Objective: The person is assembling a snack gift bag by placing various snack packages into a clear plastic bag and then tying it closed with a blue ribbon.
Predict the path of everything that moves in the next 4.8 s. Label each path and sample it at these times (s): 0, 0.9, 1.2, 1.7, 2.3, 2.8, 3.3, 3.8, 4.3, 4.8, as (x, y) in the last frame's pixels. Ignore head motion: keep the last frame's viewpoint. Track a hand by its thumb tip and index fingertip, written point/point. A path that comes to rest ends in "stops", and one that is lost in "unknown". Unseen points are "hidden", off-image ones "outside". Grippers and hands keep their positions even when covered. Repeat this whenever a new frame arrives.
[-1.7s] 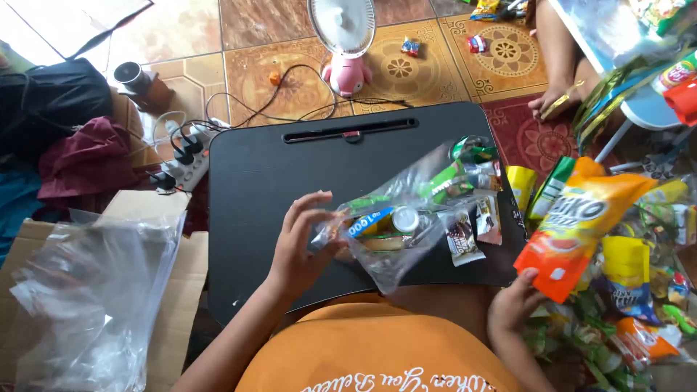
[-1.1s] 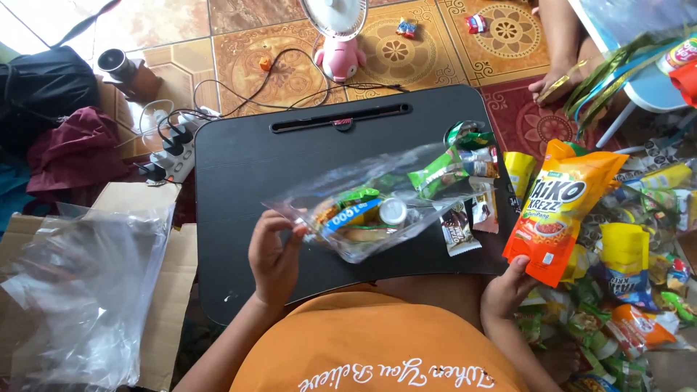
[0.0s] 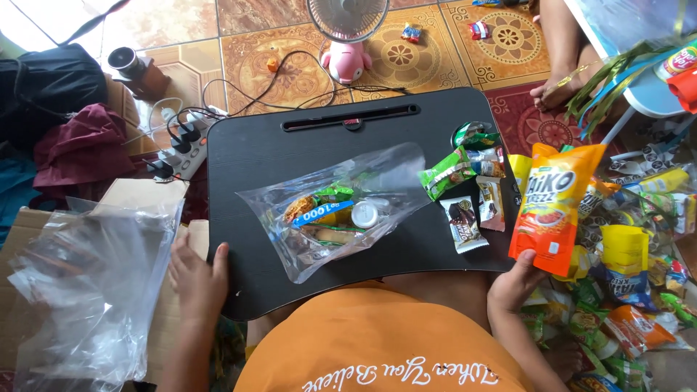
orange Taiko Krezz snack pouch: (552, 207) (555, 188) (552, 186) (549, 186) (550, 187) (546, 187) (547, 189) (536, 102) (526, 127) (481, 239)
left hand: (228, 247)/(187, 233) (216, 249)/(220, 246) (216, 247)/(223, 248) (208, 247)/(222, 247) (218, 248)/(226, 243) (220, 248)/(228, 245) (221, 255)/(199, 241) (263, 251)/(252, 234) (239, 245)/(227, 234) (359, 376)/(379, 290)
right hand: (528, 249)/(550, 251) (543, 233)/(560, 229) (540, 230)/(556, 227) (539, 229)/(555, 227) (539, 231)/(556, 228) (534, 229)/(550, 226) (542, 233)/(560, 230) (567, 158)/(571, 133) (542, 209)/(553, 177) (572, 313)/(560, 265)

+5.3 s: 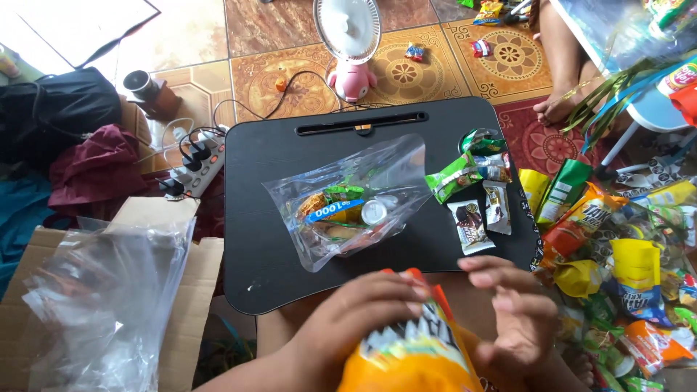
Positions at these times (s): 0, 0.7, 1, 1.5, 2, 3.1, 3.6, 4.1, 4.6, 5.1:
orange Taiko Krezz snack pouch: (409, 343) (461, 307) (553, 291) (608, 221) (599, 203) (567, 180) (534, 179) (540, 212) (456, 307) (571, 189)
left hand: (407, 356)/(418, 310) (407, 375)/(415, 290) (419, 379)/(423, 294) (408, 380)/(440, 358) (378, 383)/(414, 352) (391, 387)/(419, 363) (396, 385)/(424, 359) (379, 383)/(403, 363) (386, 352)/(393, 301) (295, 273)/(292, 240)
right hand: (479, 350)/(498, 304) (472, 294)/(489, 285) (536, 262)/(547, 235) (629, 250)/(625, 217) (596, 230)/(582, 202) (590, 255)/(558, 206) (563, 235)/(539, 201) (558, 288)/(542, 220) (519, 343)/(489, 284) (582, 247)/(576, 217)

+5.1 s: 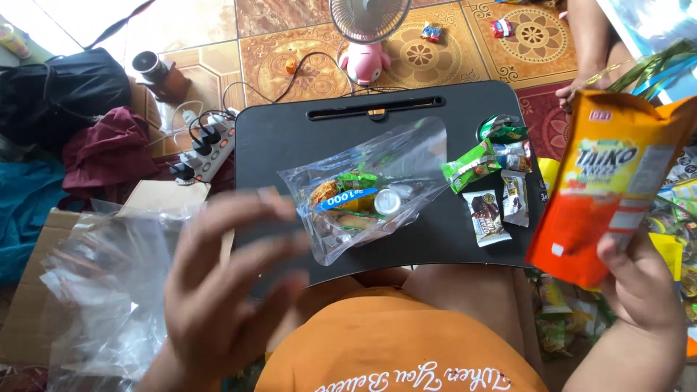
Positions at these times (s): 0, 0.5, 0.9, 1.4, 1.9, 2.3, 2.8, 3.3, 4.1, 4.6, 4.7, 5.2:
orange Taiko Krezz snack pouch: (601, 183) (600, 175) (577, 176) (566, 173) (552, 44) (305, 160) (360, 168) (359, 164) (365, 172) (404, 172) (402, 170) (407, 166)
clear plastic bag filled with snacks: (359, 193) (359, 193) (378, 218) (366, 216) (360, 207) (350, 223) (352, 218) (355, 220) (323, 214) hidden hidden hidden
left hand: (307, 278)/(304, 243) (328, 202)/(330, 199) (312, 231)/(356, 203) (287, 209)/(314, 179) (286, 199)/(314, 172) (284, 206)/(278, 171) (276, 208)/(294, 173) (238, 180)/(279, 177) (261, 194)/(287, 179) (268, 201)/(290, 186) (271, 200)/(293, 200) (299, 215)/(303, 202)
right hand: (609, 245)/(604, 212) (598, 236)/(598, 202) (571, 233)/(574, 197) (573, 221)/(567, 195) (557, 122)/(572, 23) (397, 200)/(373, 136) (429, 199)/(387, 137) (426, 200)/(387, 134) (328, 199)/(258, 236) (292, 204)/(247, 185) (298, 193)/(270, 188) (303, 193)/(273, 180)

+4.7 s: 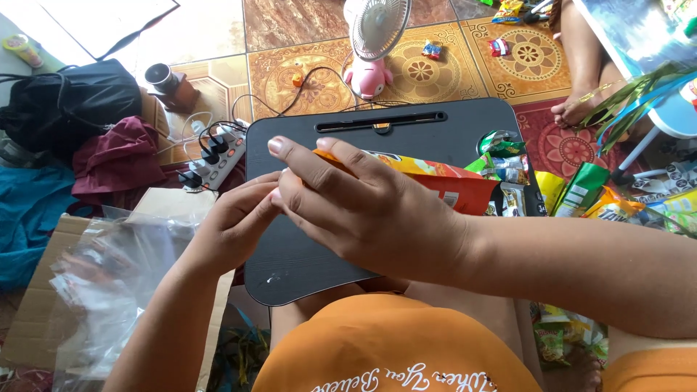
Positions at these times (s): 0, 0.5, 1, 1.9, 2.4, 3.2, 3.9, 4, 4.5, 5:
orange Taiko Krezz snack pouch: (408, 174) (413, 170) (411, 169) (365, 181) (386, 190) (350, 211) (371, 207) (369, 211) (364, 218) (358, 202)
clear plastic bag filled with snacks: hidden hidden hidden (349, 234) (343, 237) (350, 219) (366, 209) (367, 210) (364, 215) (354, 204)
left hand: (281, 200)/(301, 201) (307, 215)/(311, 203) (301, 214)/(315, 186) (307, 214)/(313, 173) (308, 220)/(318, 179) (309, 224)/(322, 177) (287, 227)/(304, 182) (285, 229)/(300, 182) (280, 229)/(302, 190) (415, 236)/(416, 222)
right hand: (310, 192)/(284, 186) (315, 192)/(288, 179) (317, 197)/(297, 189) (331, 218)/(300, 196) (323, 211)/(320, 202) (355, 228)/(340, 206) (431, 230)/(454, 187) (435, 228)/(442, 195) (445, 259)/(457, 213) (451, 220)/(452, 211)

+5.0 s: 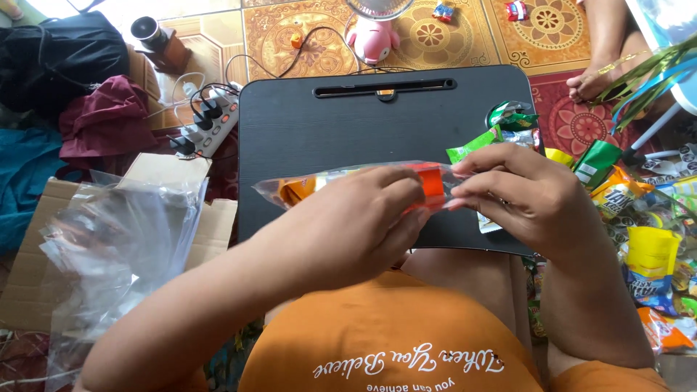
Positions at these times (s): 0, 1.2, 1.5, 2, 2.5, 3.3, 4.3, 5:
orange Taiko Krezz snack pouch: (359, 183) (396, 176) (372, 195) (359, 201) (369, 198) stops
clear plastic bag filled with snacks: (354, 185) (371, 171) (372, 197) (359, 203) (369, 194) (361, 203) (362, 194) (368, 200)
left hand: (420, 222)/(422, 206) (439, 205)/(424, 218) (341, 257)/(337, 196) (297, 217)/(300, 205) (299, 214)/(308, 205) (299, 243)/(254, 181) (321, 196)/(314, 195) (320, 201)/(309, 206)
right hand: (458, 204)/(461, 194) (447, 188)/(450, 182) (467, 194)/(471, 181) (391, 212)/(358, 194) (342, 222)/(331, 231) (549, 238)/(504, 139) (420, 180)/(418, 172) (425, 200)/(432, 194)

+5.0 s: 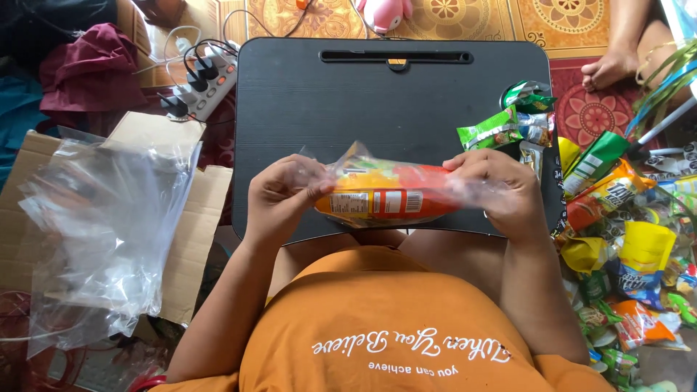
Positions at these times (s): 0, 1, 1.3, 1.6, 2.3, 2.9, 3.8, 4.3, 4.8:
orange Taiko Krezz snack pouch: (387, 191) (393, 196) (399, 195) (397, 172) (390, 192) (401, 216) (412, 227) (408, 208) (405, 201)
clear plastic bag filled with snacks: (387, 188) (390, 194) (396, 184) (395, 163) (390, 192) (403, 233) (412, 234) (408, 217) (403, 201)
left hand: (336, 187)/(324, 191) (312, 185)/(300, 187) (321, 155)/(314, 166) (315, 144)/(313, 152) (340, 218)/(331, 181) (345, 244)/(345, 243) (352, 215)/(349, 208) (345, 232)/(347, 199) (338, 209)/(339, 192)
right hand: (448, 191)/(456, 185) (487, 189)/(489, 185) (504, 157)/(496, 162) (488, 145)/(482, 148) (472, 202)/(475, 178) (472, 245)/(466, 238) (482, 205)/(474, 204) (474, 216)/(479, 196) (489, 199)/(488, 185)

